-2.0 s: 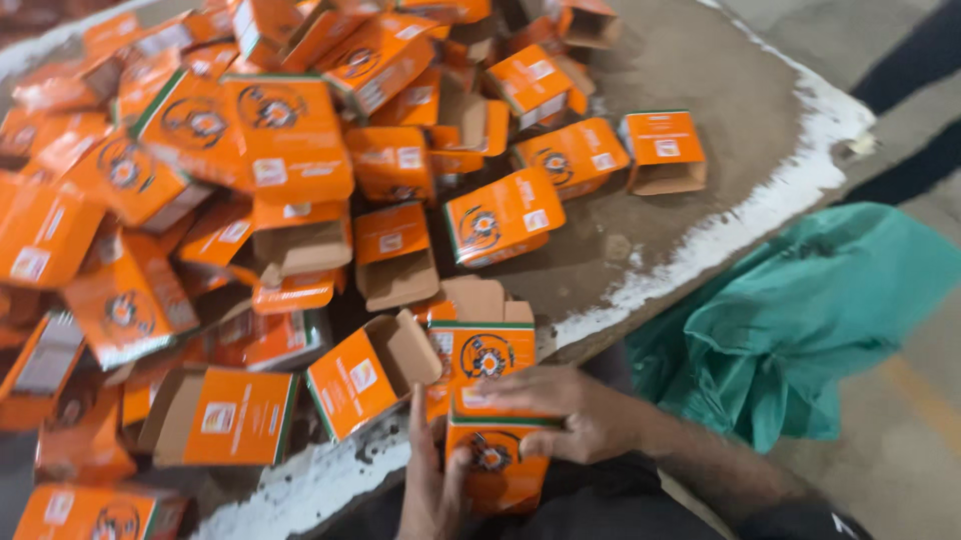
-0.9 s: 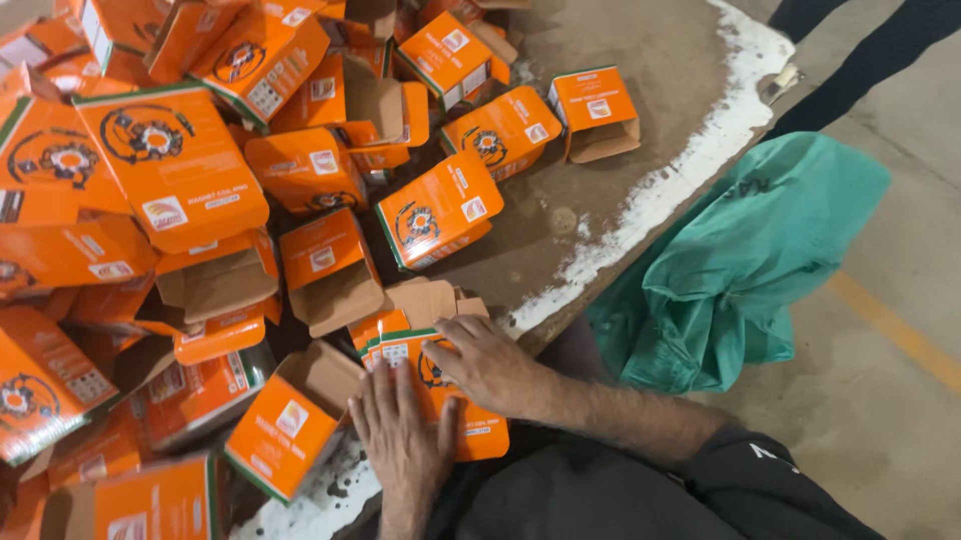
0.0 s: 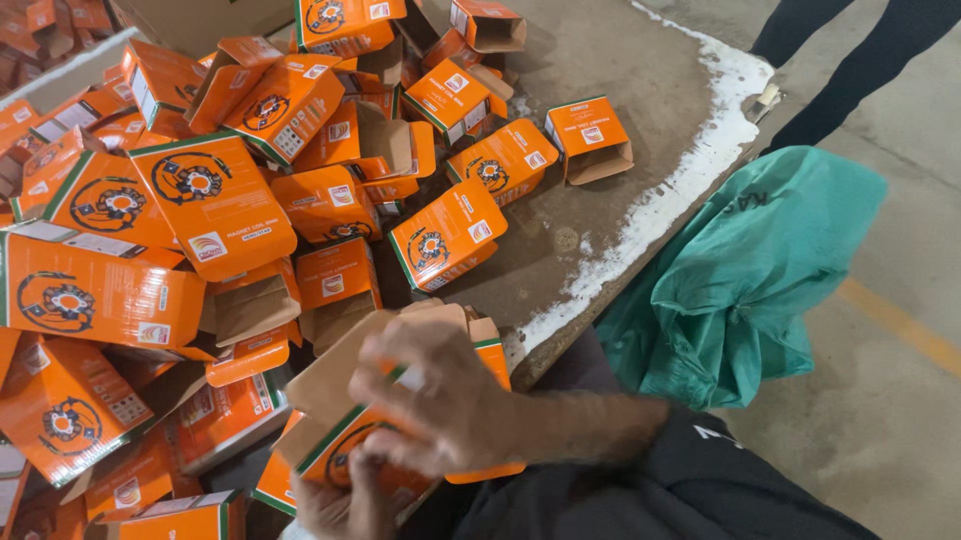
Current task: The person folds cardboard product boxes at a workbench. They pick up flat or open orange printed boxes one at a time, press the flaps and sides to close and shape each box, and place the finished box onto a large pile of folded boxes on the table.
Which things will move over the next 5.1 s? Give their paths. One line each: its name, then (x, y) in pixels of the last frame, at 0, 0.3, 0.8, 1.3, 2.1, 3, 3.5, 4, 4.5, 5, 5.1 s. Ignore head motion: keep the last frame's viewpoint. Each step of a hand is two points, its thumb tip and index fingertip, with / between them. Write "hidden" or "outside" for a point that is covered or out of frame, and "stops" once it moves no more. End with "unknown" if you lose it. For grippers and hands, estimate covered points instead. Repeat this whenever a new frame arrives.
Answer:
orange printed cardboard box: (368, 435) (422, 426) (451, 433) (471, 461) (496, 467) (480, 449) (360, 430) (240, 412) stops
orange printed cardboard box: (478, 368) (478, 368) (478, 368) (478, 368) (478, 368) (478, 368) (441, 394) (419, 380) (377, 411) (446, 425) (450, 429)
left hand: (368, 448)/(333, 422) (422, 442)/(347, 411) (426, 437)/(363, 412) (466, 461)/(368, 414) (469, 479)/(406, 428) (470, 441)/(406, 399) (334, 423)/(272, 411) (480, 392)/(414, 365) (411, 399)/(384, 379) (471, 415)/(414, 380) (472, 412)/(425, 384)
right hand: (377, 445)/(365, 381) (436, 407)/(412, 329) (473, 419)/(488, 384) (478, 453)/(444, 423) (500, 438)/(470, 415) (522, 421)/(496, 394) (494, 344)/(472, 316) (443, 357)/(421, 317) (420, 377)/(407, 324) (487, 363)/(472, 342) (492, 367)/(488, 354)

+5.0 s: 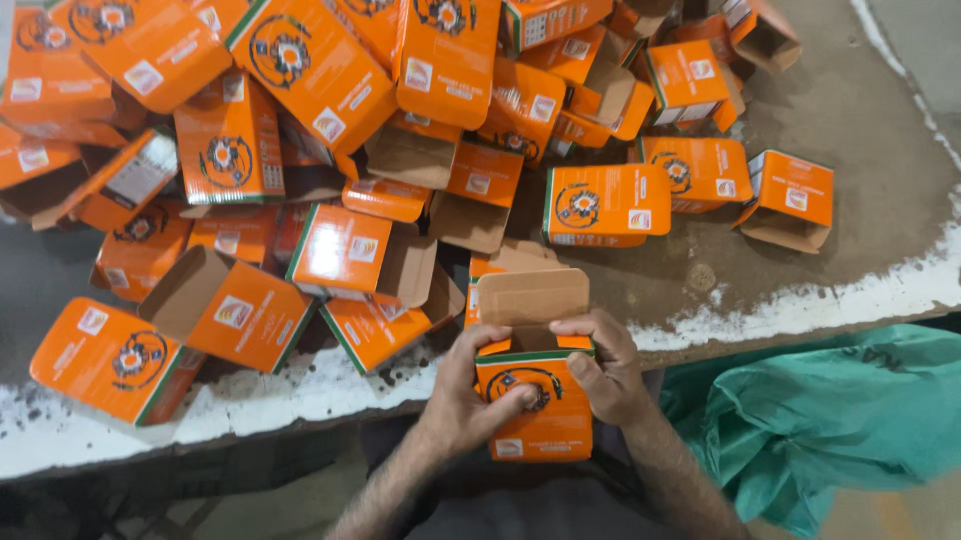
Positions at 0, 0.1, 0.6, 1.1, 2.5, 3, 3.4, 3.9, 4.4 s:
orange printed cardboard box: (535, 393) (537, 398) (522, 378) (541, 401) (528, 400) (536, 390) hidden hidden hidden
orange printed cardboard box: (495, 270) (495, 270) (495, 270) (495, 270) (495, 270) (495, 270) (522, 340) (512, 336) (520, 314)
left hand: (530, 390)/(501, 328) (529, 388)/(506, 337) (537, 395)/(468, 296) (529, 425)/(484, 341) (512, 416)/(464, 343) (508, 410)/(481, 326) (474, 346)/(419, 285) (535, 398)/(492, 325) (492, 361)/(482, 329)
right hand: (572, 356)/(565, 328) (574, 363)/(573, 349) (550, 379)/(567, 362) (568, 380)/(568, 358) (588, 391)/(572, 376) (623, 358)/(579, 312) (545, 335)/(549, 295) (522, 333)/(530, 283) (478, 347)/(497, 296)

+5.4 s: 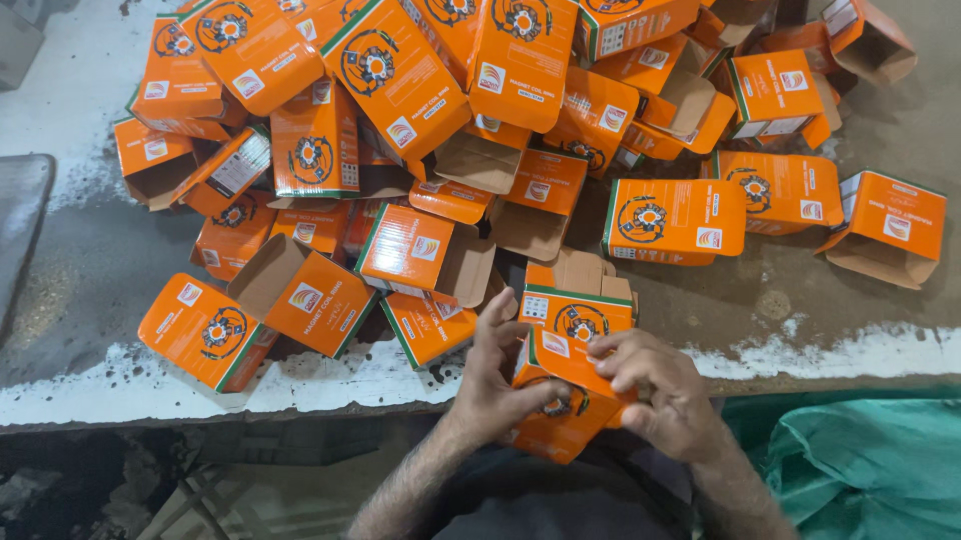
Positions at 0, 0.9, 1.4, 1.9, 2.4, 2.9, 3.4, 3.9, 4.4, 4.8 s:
orange printed cardboard box: (568, 393) (582, 421) (569, 408) (512, 260) hidden hidden hidden hidden hidden hidden
orange printed cardboard box: (578, 315) (578, 315) (578, 315) (578, 315) (565, 326) (561, 334) (555, 381) (565, 399) (564, 426) (569, 426)
left hand: (564, 391)/(516, 299) (570, 441)/(534, 353) (551, 418)/(519, 344) (456, 313)/(417, 248) (593, 393)/(563, 323) (556, 370)/(528, 309) (542, 378)/(511, 307) (560, 383)/(534, 319) (579, 433)/(531, 324) (558, 419)/(530, 335)
right hand: (606, 408)/(620, 384) (615, 408)/(613, 387) (591, 428)/(581, 373) (635, 314)/(635, 292) (578, 323)/(580, 287) (521, 323)/(522, 273) (590, 345)/(612, 283) (609, 386)/(635, 375) (580, 413)/(575, 381) (594, 415)/(585, 385)

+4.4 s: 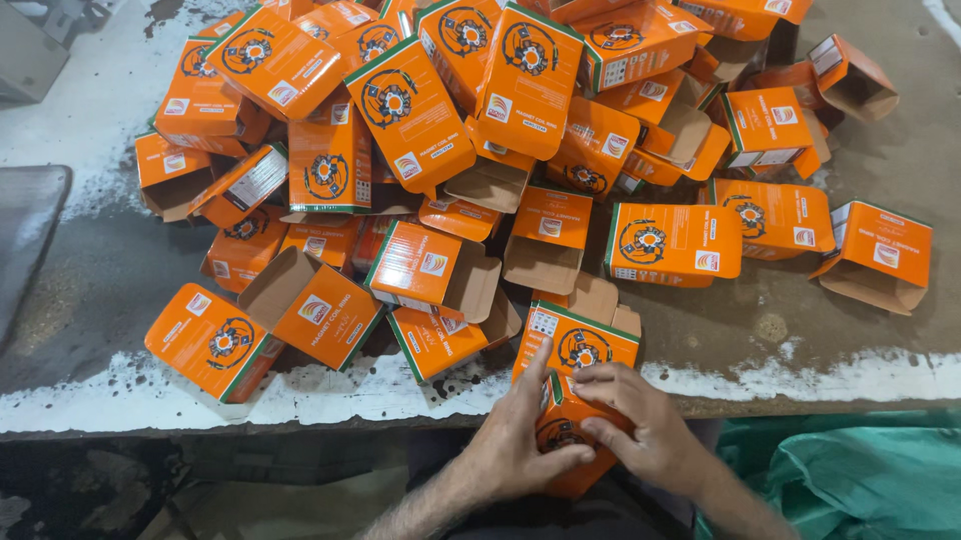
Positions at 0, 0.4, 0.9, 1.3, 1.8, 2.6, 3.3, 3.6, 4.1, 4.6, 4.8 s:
orange printed cardboard box: (580, 342) (580, 342) (580, 342) (580, 342) (555, 363) (574, 341) (566, 396) (562, 391) (562, 421) stops
left hand: (587, 447)/(540, 337) (566, 433)/(538, 349) (554, 441)/(528, 366) (553, 428)/(529, 356) (443, 292)/(387, 257) (558, 374)/(544, 317) (573, 403)/(548, 338) (563, 380)/(543, 336) (570, 416)/(526, 320) (574, 403)/(542, 327) (580, 418)/(545, 331)
right hand: (587, 428)/(582, 395) (601, 430)/(592, 399) (608, 423)/(590, 394) (597, 473)/(579, 382) (611, 365)/(620, 324) (540, 335)/(554, 284) (618, 366)/(611, 347) (610, 379)/(634, 373) (610, 403)/(638, 401) (598, 420)/(582, 383) (603, 423)/(594, 387)

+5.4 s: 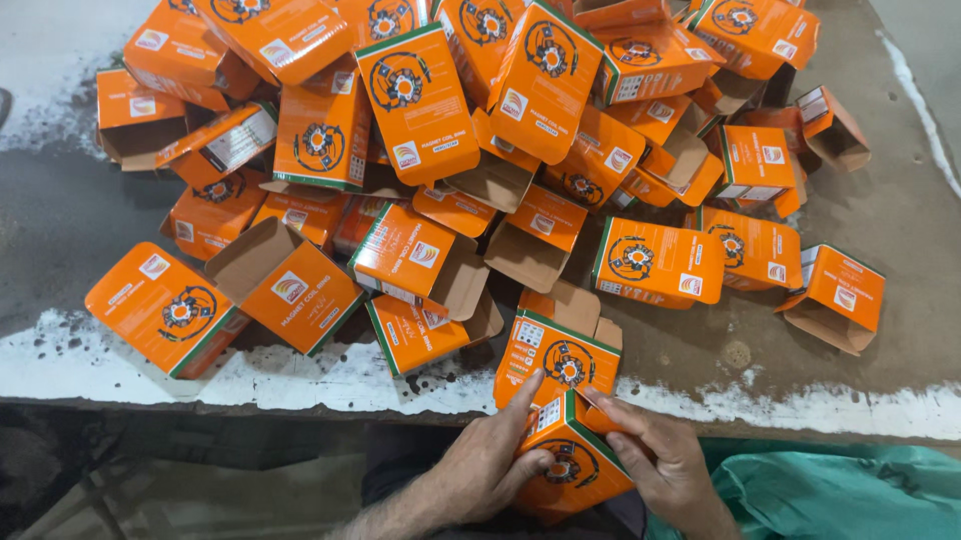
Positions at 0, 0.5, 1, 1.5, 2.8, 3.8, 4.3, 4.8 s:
orange printed cardboard box: (571, 457) (558, 448) (572, 435) hidden outside stops
orange printed cardboard box: (560, 357) (560, 357) (560, 357) (560, 357) (549, 360) (555, 405) (553, 413) (518, 437)
left hand: (546, 459)/(529, 371) (540, 436)/(517, 357) (538, 432)/(530, 339) (528, 382)/(514, 313) (527, 367)/(524, 337) (550, 397)/(530, 350) (554, 429)/(519, 323) (495, 415)/(480, 337)
right hand: (613, 439)/(601, 403) (580, 458)/(571, 392) (686, 378)/(675, 340) (642, 394)/(649, 362) (556, 362)/(601, 318) (598, 393)/(621, 394) (562, 422)/(565, 392) (533, 442)/(542, 399)

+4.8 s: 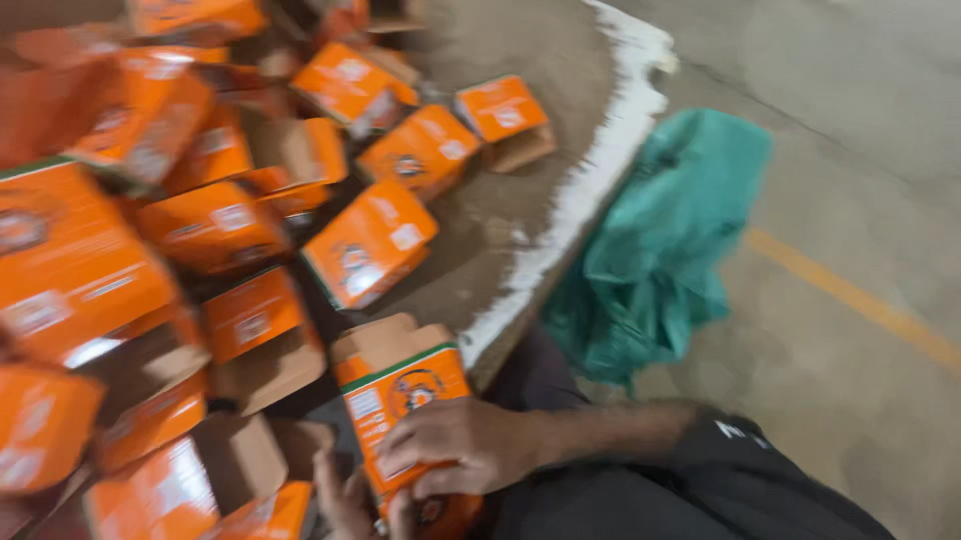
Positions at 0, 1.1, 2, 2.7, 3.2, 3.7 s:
orange printed cardboard box: (428, 488) (399, 524) (413, 504) (409, 495) (393, 515) outside
left hand: (404, 484)/(326, 446) (428, 461)/(343, 430) (438, 476)/(388, 438) (442, 475)/(395, 435) (433, 486)/(391, 443) (405, 489)/(356, 454)
right hand: (430, 493)/(399, 458) (446, 455)/(409, 435) (450, 447)/(421, 428) (457, 431)/(422, 416) (455, 442)/(415, 433) (451, 442)/(415, 417)

